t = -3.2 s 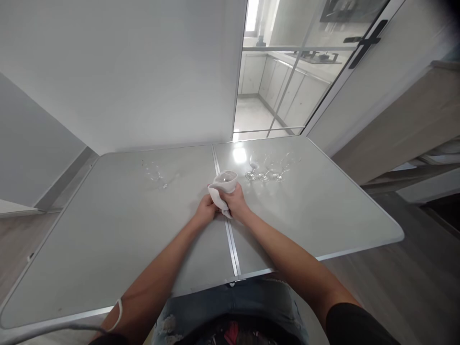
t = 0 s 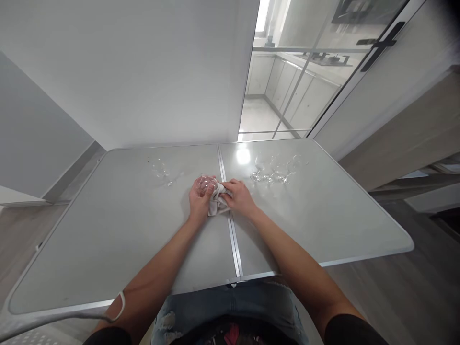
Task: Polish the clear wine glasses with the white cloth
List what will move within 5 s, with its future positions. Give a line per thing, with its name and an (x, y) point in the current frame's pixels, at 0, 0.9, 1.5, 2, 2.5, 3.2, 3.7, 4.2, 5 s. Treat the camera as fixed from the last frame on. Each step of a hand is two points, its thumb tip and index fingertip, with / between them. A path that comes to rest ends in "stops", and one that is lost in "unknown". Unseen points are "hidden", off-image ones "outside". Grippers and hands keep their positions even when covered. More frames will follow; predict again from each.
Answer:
white cloth: (217, 199) (219, 208) (219, 206) (220, 206) (219, 204) (241, 174) (223, 178) (225, 186) (226, 190)
left hand: (212, 185)/(209, 179) (208, 185)/(209, 178) (210, 186)/(208, 179) (212, 188)/(211, 178) (213, 187)/(209, 178) (202, 184)/(201, 174) (212, 187)/(201, 175) (212, 187)/(201, 184) (216, 188)/(206, 187)
right hand: (221, 195)/(219, 192) (220, 194)/(220, 198) (220, 191)/(224, 199) (220, 196)/(221, 198) (224, 194)/(221, 196) (246, 172)/(244, 174) (226, 185)/(233, 183) (218, 190)/(222, 185) (221, 191)/(223, 194)

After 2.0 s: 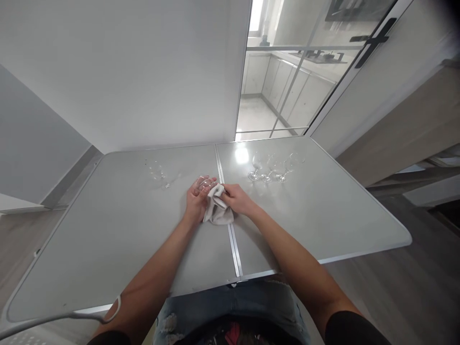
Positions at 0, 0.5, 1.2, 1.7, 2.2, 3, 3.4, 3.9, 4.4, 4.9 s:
white cloth: (218, 206) (217, 204) (239, 174) (221, 177) (223, 186) (225, 190) (229, 186) (223, 195) hidden hidden
clear wine glass: (206, 186) (205, 185) (204, 184) (199, 183) (197, 187) (200, 190) (200, 189) (200, 188) (214, 192) (263, 183)
left hand: (210, 188)/(209, 179) (211, 187)/(207, 178) (199, 185)/(199, 175) (210, 187)/(199, 176) (210, 187)/(199, 184) (214, 188)/(204, 187) (213, 187)/(203, 186) (213, 187)/(205, 185) (223, 197)/(218, 190) (219, 194)/(220, 187)
right hand: (219, 196)/(219, 198) (222, 194)/(220, 196) (244, 171)/(242, 173) (224, 185)/(231, 182) (216, 190)/(220, 185) (219, 190)/(221, 193) (230, 189)/(228, 189) (221, 199)/(216, 195) (223, 197)/(221, 194) (256, 188)/(257, 187)

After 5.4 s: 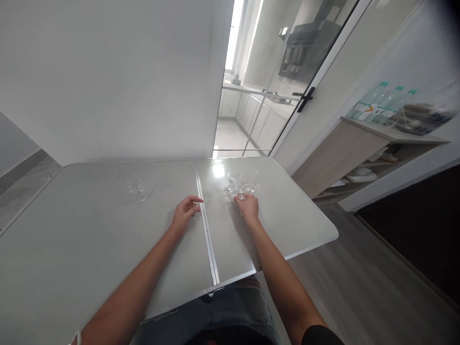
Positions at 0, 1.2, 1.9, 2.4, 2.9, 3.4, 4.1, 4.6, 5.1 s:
white cloth: hidden (179, 208) (179, 197) (207, 197) (209, 205) (212, 215) (207, 194) (195, 208) (194, 206)
clear wine glass: (135, 190) (135, 190) (158, 191) (184, 195) (188, 200) (182, 199) (187, 200) (189, 206) (188, 204)
right hand: (236, 198)/(238, 198) (172, 207)/(169, 203) (167, 189)/(170, 191) (196, 195)/(196, 196) unknown

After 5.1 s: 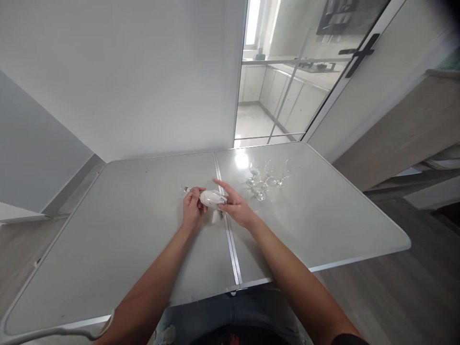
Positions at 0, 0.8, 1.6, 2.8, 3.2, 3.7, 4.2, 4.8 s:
white cloth: (213, 200) (213, 200) (209, 199) (216, 201) (213, 200) (215, 197) (216, 198) (229, 192)
clear wine glass: (207, 197) (207, 200) (204, 198) (209, 199) (208, 199) (210, 196) (210, 199) (221, 193)
left hand: (198, 189)/(205, 191) (200, 190)/(205, 196) (199, 189)/(204, 194) (199, 190)/(203, 195) (198, 190)/(202, 194) (197, 190)/(202, 196) (201, 193)/(202, 200) (190, 192)/(213, 187)
right hand: (219, 206)/(213, 183) (222, 208)/(212, 183) (221, 210)/(208, 187) (226, 205)/(220, 186) (222, 208)/(213, 184) (223, 204)/(217, 181) (228, 206)/(217, 187) (240, 196)/(235, 185)

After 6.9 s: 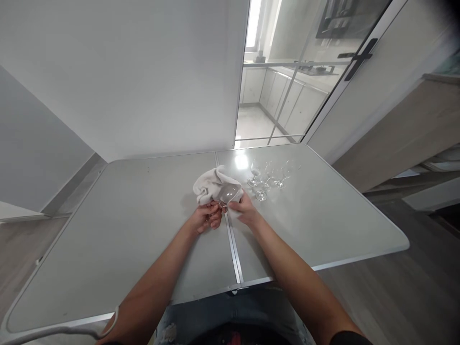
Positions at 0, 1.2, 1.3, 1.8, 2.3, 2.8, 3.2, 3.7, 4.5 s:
white cloth: (216, 185) (229, 196) (232, 194) (234, 189) (219, 184) (232, 187) (235, 190) (217, 193) (220, 201)
clear wine glass: (226, 196) (229, 201) (230, 201) (230, 195) (218, 194) (227, 198) (228, 195) (212, 189) (211, 186)
left hand: (219, 205)/(220, 212) (228, 212)/(227, 219) (229, 213)/(229, 219) (220, 207)/(223, 211) (221, 204)/(221, 206) (228, 211)/(226, 217) (224, 203)/(223, 210) (218, 199)/(220, 203) (209, 192)/(206, 184)
right hand: (230, 199)/(225, 189) (230, 197)/(231, 195) (231, 195)/(233, 194) (246, 176)/(239, 176) (217, 204)/(210, 196) (233, 188)/(231, 186) (244, 178)/(238, 183) (218, 198)/(217, 196) (220, 194)/(218, 197)

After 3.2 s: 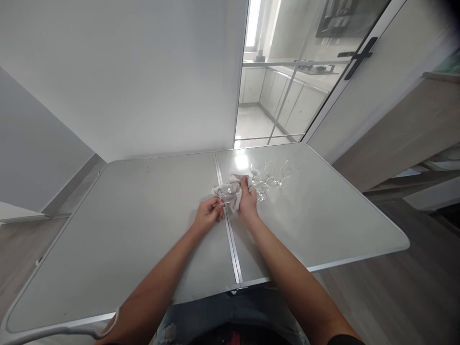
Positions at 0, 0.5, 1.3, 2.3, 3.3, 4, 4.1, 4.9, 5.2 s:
white cloth: (234, 190) (215, 194) (219, 201) (213, 212) (219, 211) (220, 206) (221, 207) (222, 187) (217, 192)
clear wine glass: (226, 196) (211, 189) (210, 186) (207, 190) (207, 191) (208, 191) (208, 192) (196, 203) (193, 202)
left hand: (223, 203)/(222, 210) (217, 199)/(218, 203) (207, 192)/(205, 185) (205, 193)/(208, 182) (204, 195)/(209, 183) (209, 197)/(209, 184) (212, 199)/(211, 184) (216, 196)/(212, 195) (212, 194)/(208, 192)
right hand: (243, 178)/(237, 183) (217, 198)/(215, 196) (219, 194)/(217, 197) (215, 200)/(215, 204) (219, 194)/(215, 202) (222, 189)/(222, 194) (222, 189)/(221, 194) (222, 191)/(222, 186) (221, 191)/(217, 189)

